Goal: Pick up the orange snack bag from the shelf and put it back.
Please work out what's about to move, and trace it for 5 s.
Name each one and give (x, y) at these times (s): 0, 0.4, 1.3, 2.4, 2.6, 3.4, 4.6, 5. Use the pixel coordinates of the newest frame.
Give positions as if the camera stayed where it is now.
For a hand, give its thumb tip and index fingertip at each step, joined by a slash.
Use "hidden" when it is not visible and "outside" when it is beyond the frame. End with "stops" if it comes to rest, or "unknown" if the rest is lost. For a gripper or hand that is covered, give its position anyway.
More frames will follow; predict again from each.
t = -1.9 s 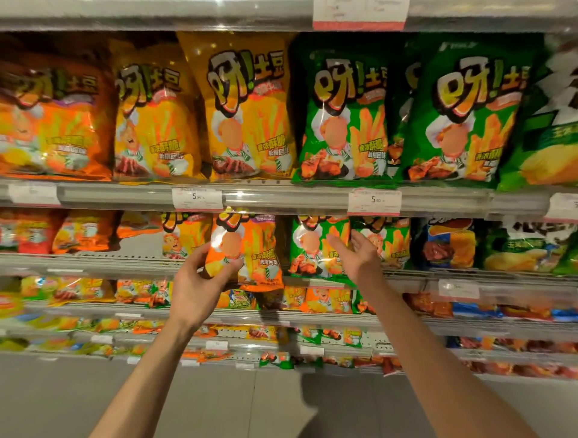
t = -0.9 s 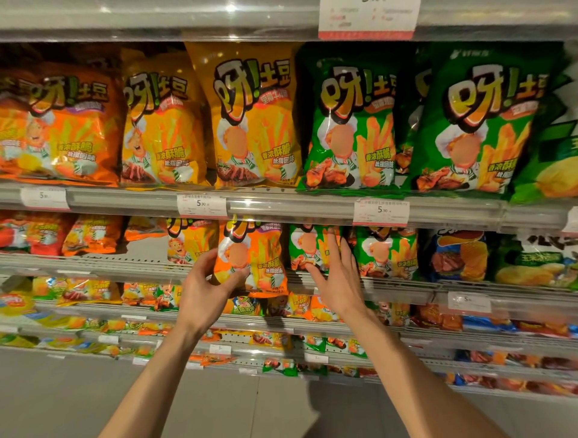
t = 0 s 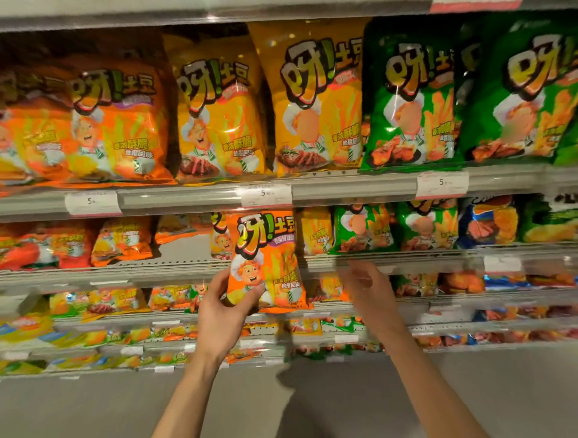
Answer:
orange potato sticks bag: (265, 259) (207, 265) (187, 239) (176, 241) (173, 240) (173, 240) hidden hidden
left hand: (263, 286)/(249, 273) (183, 293)/(177, 278) (163, 235)/(154, 229) (149, 254)/(140, 240) (172, 264)/(167, 251) (389, 268)/(382, 260) (575, 232)/outside outside
right hand: (342, 272)/(345, 268) (289, 286)/(290, 281) (229, 259)/(238, 244) (244, 252)/(269, 230) (278, 268)/(287, 258) (515, 298)/(507, 291) outside outside

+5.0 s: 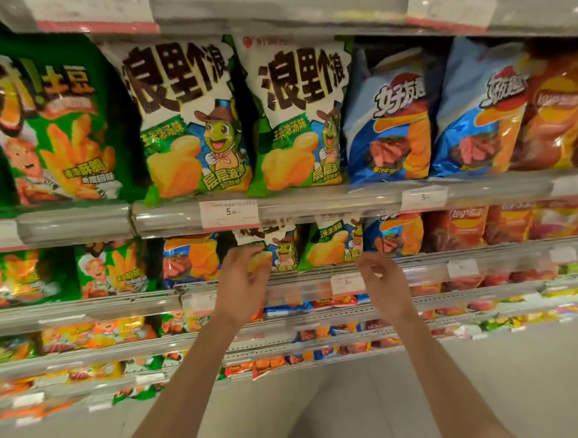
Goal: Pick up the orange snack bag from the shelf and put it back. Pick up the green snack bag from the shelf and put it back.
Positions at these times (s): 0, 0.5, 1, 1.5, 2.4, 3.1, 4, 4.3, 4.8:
blue steak chips bag: (191, 259) (191, 259) (191, 259) (191, 252) (193, 254) (205, 280) (289, 273) (332, 261) (342, 238)
green and white frog snack bag: (332, 243) (329, 243) (331, 242) (329, 242) (328, 242) (328, 239) (371, 275) (406, 266) (407, 262)
left hand: (266, 263)/(266, 249) (266, 259)/(264, 238) (263, 257)/(252, 237) (213, 257)/(187, 249) (198, 239)/(176, 244) (214, 299)/(187, 281) (299, 294)/(273, 270) (345, 276)/(317, 253) (353, 232)/(315, 221)
right hand: (360, 264)/(357, 259) (336, 245)/(350, 240) (339, 244)/(350, 243) (338, 245)/(347, 246) (331, 249)/(347, 245) (335, 228)/(345, 223) (378, 289)/(382, 274) (409, 286)/(418, 273) (409, 279)/(415, 267)

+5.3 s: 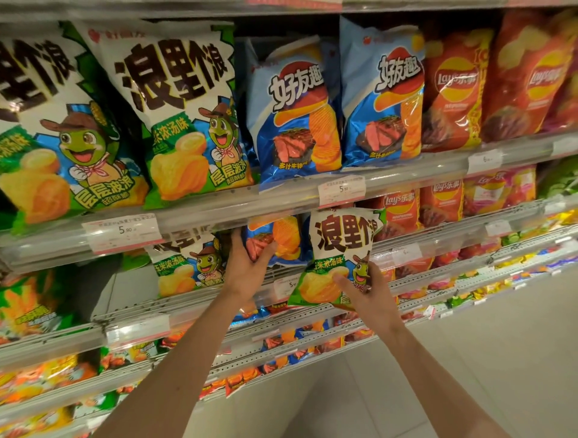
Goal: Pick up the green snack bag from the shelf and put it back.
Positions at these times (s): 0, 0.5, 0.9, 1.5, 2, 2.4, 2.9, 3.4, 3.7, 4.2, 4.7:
green and white frog snack bag: (338, 257) (335, 259) (335, 259) (300, 283) (194, 308) (92, 325) (84, 313) (105, 284) (114, 282) (122, 280) (119, 280)
green and white frog snack bag: (186, 265) (186, 265) (186, 265) (186, 265) (186, 265) (186, 265) (184, 265) (195, 263) stops
left hand: (275, 242)/(247, 221) (272, 246)/(246, 226) (278, 260)/(255, 232) (283, 302)/(271, 275) (183, 326)/(167, 301) (71, 350)/(63, 323) (60, 321)/(63, 309) (74, 268)/(79, 276) (111, 275)/(92, 261) (110, 290)/(97, 275) (109, 299)/(81, 278)
right hand: (337, 278)/(346, 265) (335, 279)/(344, 263) (331, 280)/(343, 265) (302, 309)/(316, 284) (204, 345)/(223, 304) (164, 312)/(194, 285) (188, 269)/(215, 252) (207, 267)/(223, 250) (206, 268)/(227, 246) (206, 266)/(227, 243) (204, 276)/(225, 246)

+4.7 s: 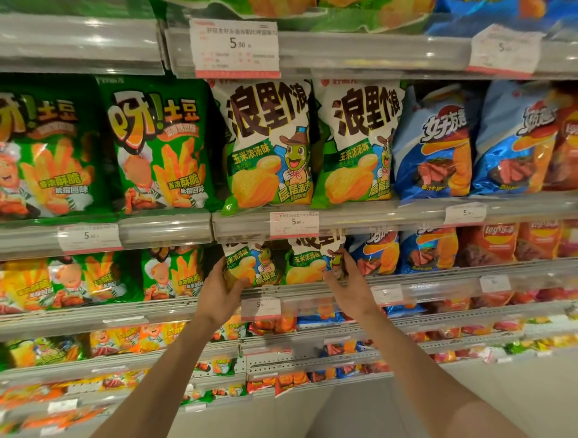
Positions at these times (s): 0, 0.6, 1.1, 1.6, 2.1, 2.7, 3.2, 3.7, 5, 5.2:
red-orange chips bag: (363, 314) (363, 314) (363, 314) (363, 314) (361, 310) (374, 309) (361, 326) (332, 343) (322, 320) (322, 319)
blue steak chips bag: (320, 317) (320, 317) (320, 317) (320, 317) (320, 317) (320, 317) (320, 317) hidden (357, 301) (357, 308)
left hand: (247, 277)/(222, 257) (249, 311)/(247, 304) (306, 352)/(304, 344) (295, 328)/(289, 321) (314, 319)/(310, 307) (314, 320)/(312, 309) (317, 321)/(319, 314) (320, 333)/(305, 318) (313, 316)/(293, 300) (313, 317)/(292, 300)
right hand: (325, 271)/(339, 248) (368, 328)/(365, 322) (404, 341)/(398, 334) (363, 314)/(362, 310) (361, 304)/(371, 298) (381, 299)/(391, 287) (368, 315)/(374, 302) (343, 333)/(341, 320) (366, 314)/(365, 298) (361, 313)/(364, 299)

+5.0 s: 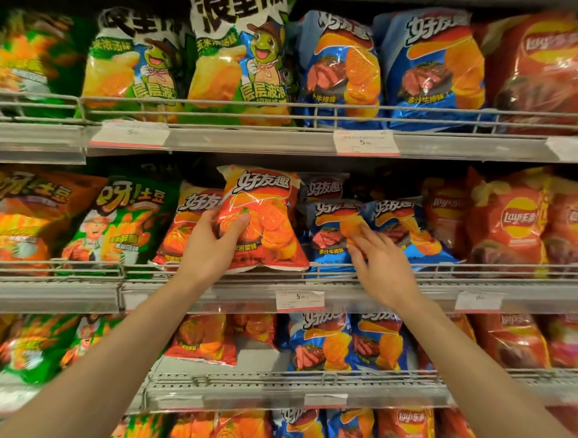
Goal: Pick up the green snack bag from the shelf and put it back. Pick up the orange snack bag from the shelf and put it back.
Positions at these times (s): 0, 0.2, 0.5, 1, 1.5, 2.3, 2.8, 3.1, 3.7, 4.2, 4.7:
red-orange chips bag: (260, 219) (260, 219) (258, 219) (268, 219) (268, 230) (261, 238) stops
left hand: (245, 211)/(221, 202) (245, 214)/(220, 202) (243, 214)/(227, 204) (212, 242)/(199, 226) (210, 247)/(202, 230) (188, 233)/(183, 218) outside/(14, 83) outside outside outside outside
right hand: (349, 248)/(352, 238) (340, 237)/(346, 225) (269, 228)/(292, 212) (279, 228)/(298, 216) (260, 243)/(277, 210) (301, 241)/(303, 237) (287, 180)/(280, 172) (169, 105)/(165, 96) outside outside outside

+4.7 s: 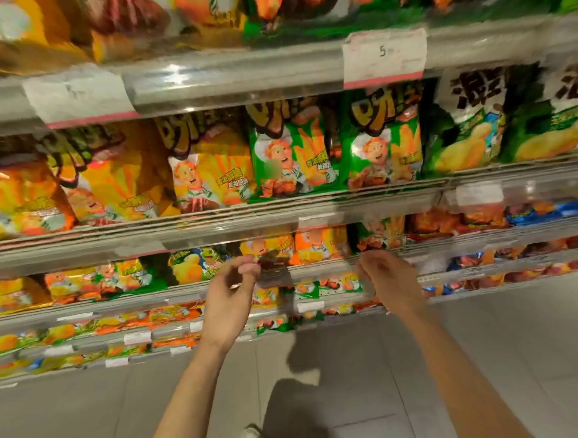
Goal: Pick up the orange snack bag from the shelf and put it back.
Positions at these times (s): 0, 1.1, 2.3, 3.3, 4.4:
orange potato sticks bag: (322, 244) (321, 233) (283, 314) (70, 330) (54, 315)
green potato sticks bag: (132, 277) (132, 277) (132, 277) (125, 277) (137, 303)
left hand: (255, 266)/(257, 260) (273, 261)/(271, 247) (271, 323)/(261, 308) (56, 344)/(58, 331) (39, 327)/(49, 314)
right hand: (367, 262)/(361, 259) (338, 225)/(344, 220) (293, 319)/(295, 292) (123, 286)/(141, 263) (141, 319)/(160, 292)

